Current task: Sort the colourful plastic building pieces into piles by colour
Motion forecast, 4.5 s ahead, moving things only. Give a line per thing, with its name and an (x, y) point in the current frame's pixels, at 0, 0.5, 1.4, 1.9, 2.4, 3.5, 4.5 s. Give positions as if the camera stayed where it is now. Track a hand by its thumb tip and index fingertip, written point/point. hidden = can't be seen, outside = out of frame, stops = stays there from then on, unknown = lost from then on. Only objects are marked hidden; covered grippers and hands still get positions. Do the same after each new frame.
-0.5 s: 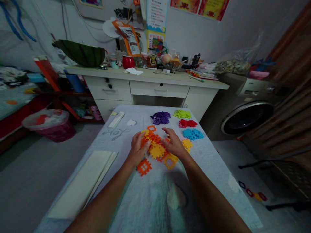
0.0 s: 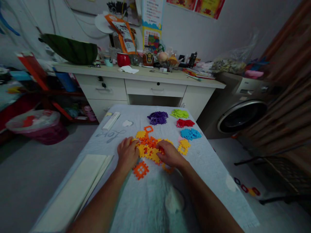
orange building pieces: (151, 142) (153, 144) (147, 137) stops
yellow building pieces: (150, 151) (166, 156) stops
blue building pieces: (190, 134) (186, 134) (178, 135) (153, 144) (153, 150) (146, 147) (154, 156)
left hand: (136, 148)/(139, 142) (150, 152)/(148, 143) (143, 148)/(144, 146) (140, 144)/(142, 141) (147, 150)/(145, 145) (141, 143)/(138, 138) (142, 144)/(141, 142)

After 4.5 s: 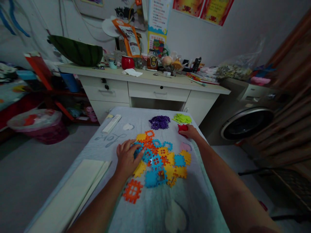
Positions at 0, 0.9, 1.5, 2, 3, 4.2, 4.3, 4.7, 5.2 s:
red building pieces: (183, 129) (148, 163) (146, 161) (144, 156) (156, 155) hidden hidden hidden hidden
purple building pieces: (160, 122) (160, 122) (160, 122) (160, 122) (158, 121) (148, 157) stops
left hand: (143, 151)/(142, 147) (146, 155)/(145, 146) (134, 146)/(135, 145) (140, 152)/(141, 144) (145, 154)/(142, 142) (141, 149)/(141, 140) (142, 149)/(142, 142) (140, 146)/(142, 144) (139, 146)/(142, 144)
right hand: (179, 132)/(184, 128) (162, 141)/(159, 139) (174, 139)/(173, 135) (148, 163)/(145, 152) (153, 122)/(160, 113) (150, 145)/(144, 134) (152, 133)/(150, 126) (151, 129)/(154, 124) (163, 130)/(161, 123)

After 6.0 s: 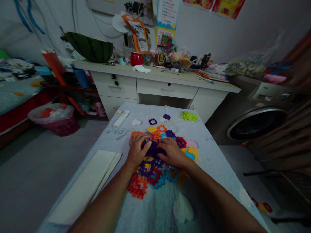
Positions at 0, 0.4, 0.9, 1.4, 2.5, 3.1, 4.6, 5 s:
purple building pieces: (154, 150) (159, 150) (157, 149) (157, 149) (154, 150) (159, 149) (162, 147) (162, 147)
left hand: (150, 142)/(151, 138) (151, 145)/(150, 140) (147, 139)/(143, 133) (149, 141)/(145, 135) (145, 138)/(139, 130) (148, 141)/(144, 131) (144, 138)/(140, 130) (145, 138)/(140, 131)
right hand: (159, 156)/(158, 150) (170, 150)/(168, 145) (169, 123)/(168, 118) (155, 122)/(155, 115) (163, 151)/(162, 146) (176, 156)/(174, 154) (185, 123)/(187, 118) (182, 120)/(192, 110)

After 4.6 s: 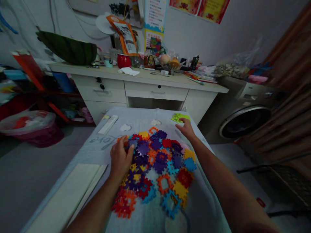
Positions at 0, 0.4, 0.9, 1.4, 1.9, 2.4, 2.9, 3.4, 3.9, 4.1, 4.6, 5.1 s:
lime green building pieces: (180, 118) (177, 117) (178, 119) (167, 135) (154, 164) stops
left hand: (132, 145)/(127, 137) (133, 145)/(128, 137) (133, 146)/(128, 138) (133, 146)/(128, 138) (133, 146)/(130, 139) (134, 146)/(130, 139) (133, 146)/(130, 139) (134, 146)/(132, 139) (132, 145)/(133, 141) (135, 148)/(133, 142) (129, 156)/(135, 145) (135, 149)/(133, 141)
right hand: (176, 126)/(179, 121) (174, 122)/(184, 112) (182, 122)/(183, 116) (169, 143)/(165, 134) (173, 122)/(181, 113) (175, 122)/(178, 118) (180, 125)/(179, 121) (165, 136)/(162, 131) (175, 128)/(180, 121) (177, 129)/(180, 123) (157, 145)/(157, 138) (180, 154)/(183, 146)

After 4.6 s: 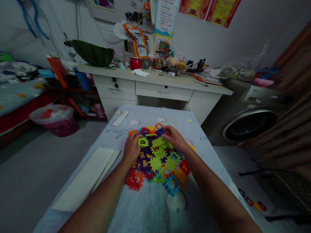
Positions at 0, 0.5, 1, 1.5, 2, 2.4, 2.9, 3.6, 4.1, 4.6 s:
heap of mixed-colour building pieces: (158, 157) (159, 156) (161, 156) (161, 154) (160, 152) (159, 150) (160, 155) (160, 151) (158, 151) (159, 148)
left hand: (139, 145)/(144, 137) (144, 139)/(142, 133) (155, 152)/(151, 134) (155, 152)/(152, 133) (155, 150)/(154, 132) (151, 140)/(149, 129) (147, 143)/(144, 130) (150, 173)/(153, 142) (158, 141)/(157, 135) (150, 138)/(152, 133)
right hand: (163, 136)/(163, 131) (183, 148)/(185, 141) (179, 150)/(181, 140) (169, 145)/(170, 133) (163, 143)/(163, 131) (167, 139)/(167, 127) (179, 167)/(179, 144) (174, 161)/(173, 142) (163, 150)/(162, 136) (173, 141)/(169, 131)

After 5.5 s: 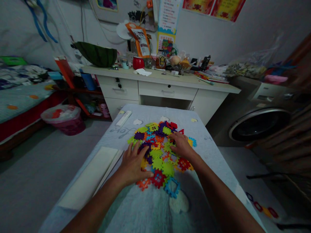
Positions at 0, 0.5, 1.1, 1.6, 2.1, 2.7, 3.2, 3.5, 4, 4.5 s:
left hand: (151, 174)/(148, 148) (147, 158)/(139, 138) (158, 147)/(149, 129) (159, 138)/(153, 121) (149, 150)/(142, 136) (154, 174)/(153, 145) (157, 141)/(157, 131) (158, 151)/(154, 135) (150, 181)/(149, 155) (161, 162)/(158, 144)
right hand: (171, 146)/(168, 137) (169, 126)/(173, 120) (157, 133)/(157, 126) (164, 132)/(162, 122) (187, 141)/(184, 132) (167, 142)/(166, 129) (162, 138)/(157, 126) (183, 141)/(183, 130) (180, 170)/(182, 144) (169, 152)/(170, 139)

